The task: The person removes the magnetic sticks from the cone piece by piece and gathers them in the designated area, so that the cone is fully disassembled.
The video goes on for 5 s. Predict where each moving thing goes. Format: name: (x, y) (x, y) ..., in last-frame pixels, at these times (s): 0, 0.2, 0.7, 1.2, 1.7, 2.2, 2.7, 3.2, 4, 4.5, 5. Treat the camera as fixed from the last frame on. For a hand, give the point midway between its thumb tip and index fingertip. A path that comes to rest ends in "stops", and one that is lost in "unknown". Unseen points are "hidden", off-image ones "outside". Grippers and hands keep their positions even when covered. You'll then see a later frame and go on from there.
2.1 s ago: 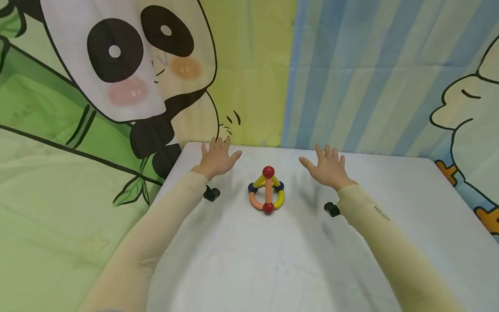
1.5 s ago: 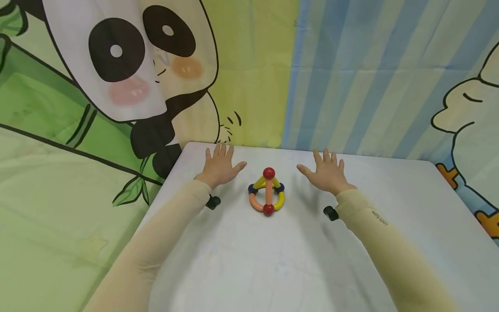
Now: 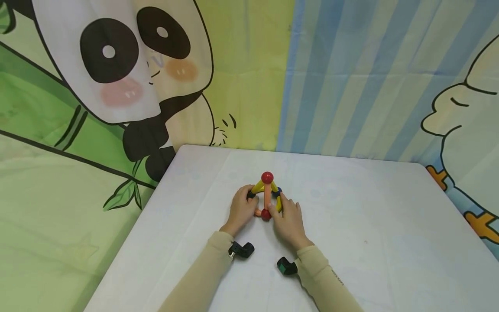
red magnetic ball: (267, 178) (266, 179) (267, 180) (268, 181) (267, 180) (268, 179) (279, 175) (297, 183) (294, 180) stops
right hand: (273, 200) (272, 200) (272, 188) (265, 181) (264, 180) (265, 179) (277, 175) (294, 183) stops

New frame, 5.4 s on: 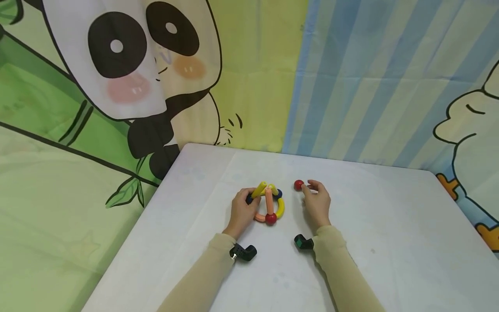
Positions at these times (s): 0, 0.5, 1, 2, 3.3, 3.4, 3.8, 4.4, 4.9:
straight yellow magnetic stick: (274, 189) (272, 189) (275, 189) (300, 192) (296, 195) (294, 195) (289, 198) (282, 201) (278, 202)
straight yellow magnetic stick: (259, 190) (251, 185) (240, 182) (241, 185) (249, 169) (249, 168) (245, 167) (243, 166) (241, 167)
straight peach magnetic stick: (269, 201) (269, 201) (267, 202) (267, 203) (234, 190) (231, 191) (227, 192) (221, 194) (218, 196)
ring of curved magnetic sticks and balls: (267, 205) (265, 205) (266, 206) (267, 207) (262, 193) (260, 193) (255, 190) (250, 191) (246, 192)
left hand: (257, 194) (251, 190) (242, 186) (250, 188) (230, 185) (228, 186) (229, 185) (260, 193) (262, 198)
right hand: (303, 184) (274, 189) (272, 191) (294, 193) (299, 194) (297, 195) (290, 200) (283, 203) (280, 205)

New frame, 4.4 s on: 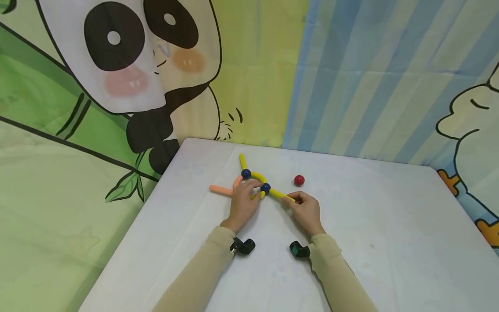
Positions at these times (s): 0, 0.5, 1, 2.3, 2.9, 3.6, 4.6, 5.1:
straight yellow magnetic stick: (282, 197) (278, 197) (278, 198) (304, 191) (324, 187) (326, 186) (330, 181) (330, 180)
right hand: (283, 199) (280, 200) (285, 200) (310, 193) (332, 187) (334, 186) (338, 182) (342, 181)

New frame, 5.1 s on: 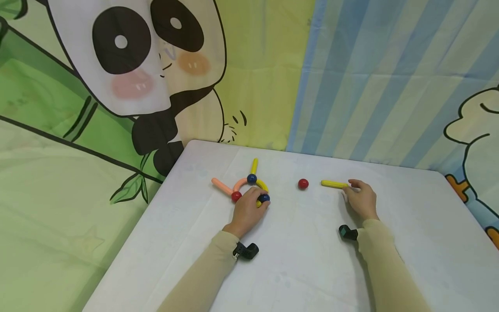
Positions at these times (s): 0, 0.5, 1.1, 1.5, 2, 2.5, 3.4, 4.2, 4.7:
straight yellow magnetic stick: (254, 166) (263, 170) (268, 172) (273, 182) (279, 192) (280, 199) (275, 200) (278, 200) (282, 202)
straight peach magnetic stick: (222, 186) (226, 182) (228, 170) (235, 166) (247, 168) (252, 170) (253, 170) (258, 172) (261, 172)
left hand: (267, 199) (267, 202) (254, 197) (250, 199) (250, 201) (248, 202) (258, 194) stops
right hand: (347, 185) (337, 187) (315, 192) (300, 197) (291, 198) (287, 201) (282, 204) (285, 202) (289, 201)

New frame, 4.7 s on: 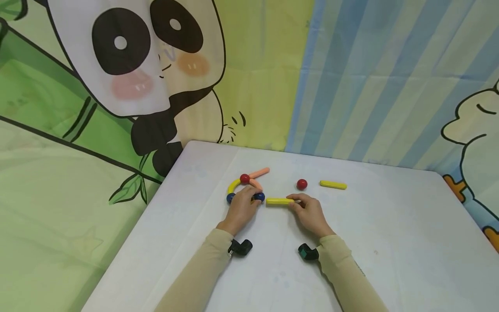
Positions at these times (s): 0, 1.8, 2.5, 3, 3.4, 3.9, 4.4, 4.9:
straight yellow magnetic stick: (281, 202) (334, 195) stops
straight peach magnetic stick: (260, 172) (256, 171) (256, 172) (256, 171) (260, 176) (264, 181) (272, 191) (277, 197)
right hand: (288, 201) (343, 196) (344, 196) (345, 194) (338, 193) (295, 202) (283, 200) (282, 202)

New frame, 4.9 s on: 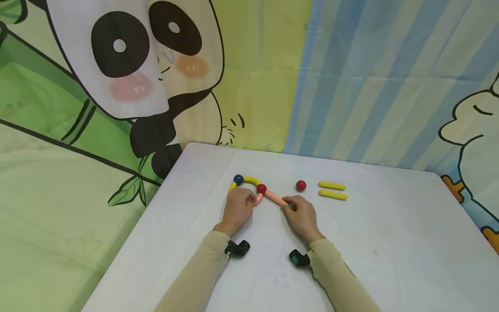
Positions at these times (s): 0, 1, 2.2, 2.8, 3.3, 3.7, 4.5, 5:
straight peach magnetic stick: (276, 198) (270, 202) (296, 201) (319, 202) (331, 204) stops
left hand: (250, 201) (254, 194) (252, 194) (252, 195) (252, 195) (252, 194) (256, 195) (262, 199)
right hand: (281, 204) (276, 206) (304, 203) (327, 203) (341, 205) (341, 204) (329, 203) (286, 207)

